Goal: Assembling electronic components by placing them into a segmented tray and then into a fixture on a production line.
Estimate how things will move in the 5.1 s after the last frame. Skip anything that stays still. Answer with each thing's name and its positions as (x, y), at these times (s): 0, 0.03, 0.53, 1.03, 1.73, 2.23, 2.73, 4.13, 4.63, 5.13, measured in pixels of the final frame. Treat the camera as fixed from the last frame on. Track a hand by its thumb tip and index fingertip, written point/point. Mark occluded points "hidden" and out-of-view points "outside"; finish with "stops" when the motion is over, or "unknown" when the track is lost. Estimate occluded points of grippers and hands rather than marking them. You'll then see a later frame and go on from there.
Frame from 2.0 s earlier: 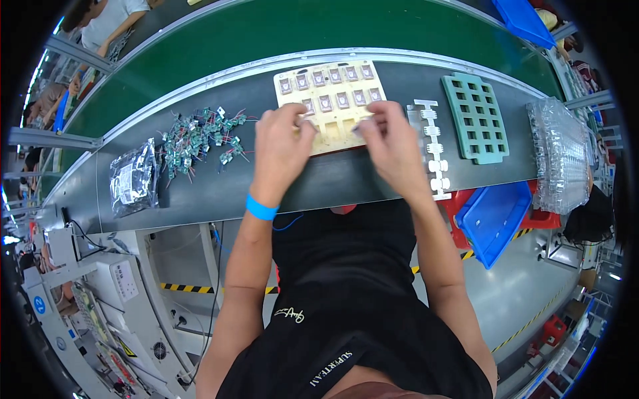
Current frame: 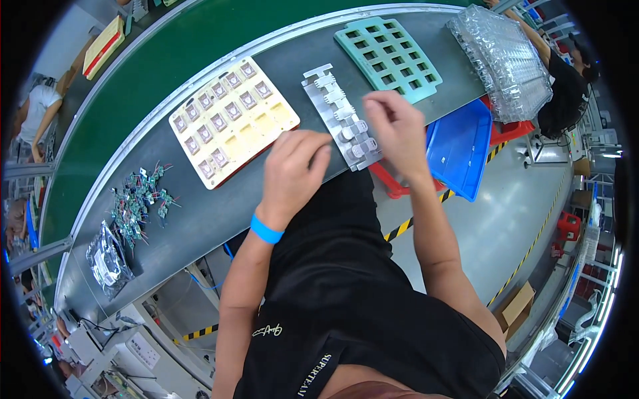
small white component housing: (347, 133) (347, 133) (349, 133) (348, 134) (345, 133) (346, 137) (349, 131) (236, 129) (237, 135) (237, 141)
small white component housing: (360, 127) (360, 127) (360, 127) (360, 127) (357, 125) (357, 128) (363, 125) (247, 121) (249, 127) (252, 133)
left hand: (317, 148)/(319, 140) (330, 145)/(332, 137) (341, 143)/(343, 138) (339, 145)/(341, 140) (337, 143)/(338, 136) (346, 143)/(343, 131) (346, 141)/(345, 130) (235, 126)/(234, 125) (233, 132)/(233, 130) (240, 148)/(236, 129)
right hand: (362, 108)/(360, 103) (382, 104)/(379, 102) (385, 111)/(381, 109) (380, 116)/(379, 114) (354, 126)/(353, 121) (353, 133)/(351, 125) (358, 127)/(357, 122) (255, 119)/(257, 116) (249, 124)/(251, 122) (388, 115)/(385, 112)

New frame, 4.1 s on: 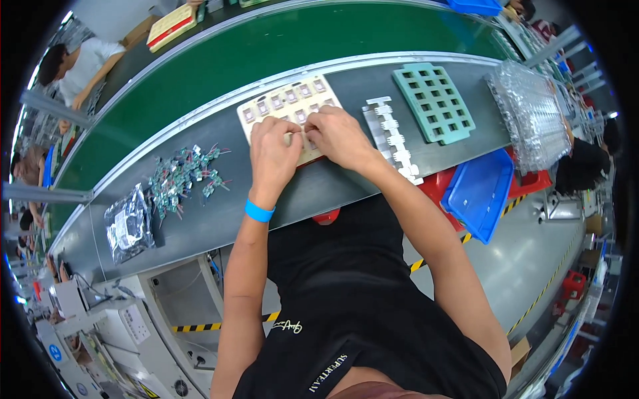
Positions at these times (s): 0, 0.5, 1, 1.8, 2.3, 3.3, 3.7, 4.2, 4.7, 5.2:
green plastic grid cover: (434, 102) (434, 102) (434, 102) (434, 102) (434, 102) (434, 102) (434, 102) (435, 98) (441, 90) (378, 67)
small white component housing: (298, 135) (300, 139) (303, 144) (312, 145) stops
small white component housing: (307, 131) (314, 134) (323, 139) stops
small white component housing: (404, 173) (404, 173) (404, 173) (402, 172) (309, 120) (331, 130) (357, 130) stops
small white component housing: (414, 170) (414, 170) (414, 170) (430, 154) (371, 123) (341, 129) stops
left hand: (295, 132)/(294, 131) (290, 138)/(289, 136) (294, 153)/(295, 135) (395, 180)/(385, 171) (295, 130)/(296, 124) (326, 139)/(320, 129) (273, 132)/(270, 120) (258, 147)/(257, 136) (238, 146)/(240, 137) (208, 120)/(271, 97)
right hand: (312, 130)/(313, 129) (305, 134)/(306, 133) (426, 148)/(423, 145) (419, 156)/(419, 155) (372, 126)/(365, 113) (388, 114)/(386, 111) (416, 127)/(430, 118) (421, 126)/(430, 124) (444, 108)/(454, 106) (415, 106)/(426, 100)

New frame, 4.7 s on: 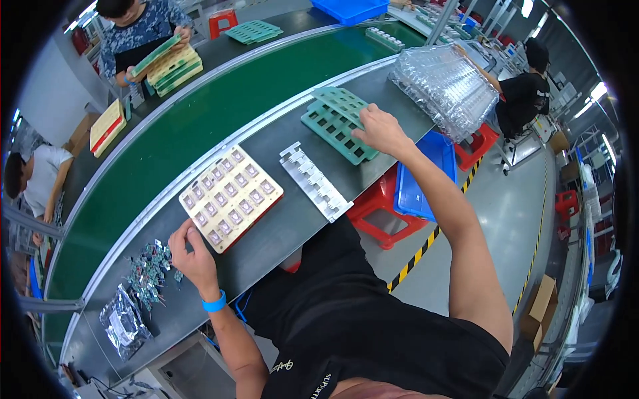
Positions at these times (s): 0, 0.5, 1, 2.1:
green plastic grid cover: (347, 112) (256, 134) (187, 234) (224, 194)
left hand: (189, 230)/(188, 222) (154, 218)/(198, 183) (144, 274)/(143, 250) (182, 217)/(176, 204)
right hand: (357, 127)/(366, 120) (307, 147)/(313, 138) (276, 203)/(277, 178) (264, 158)/(257, 149)

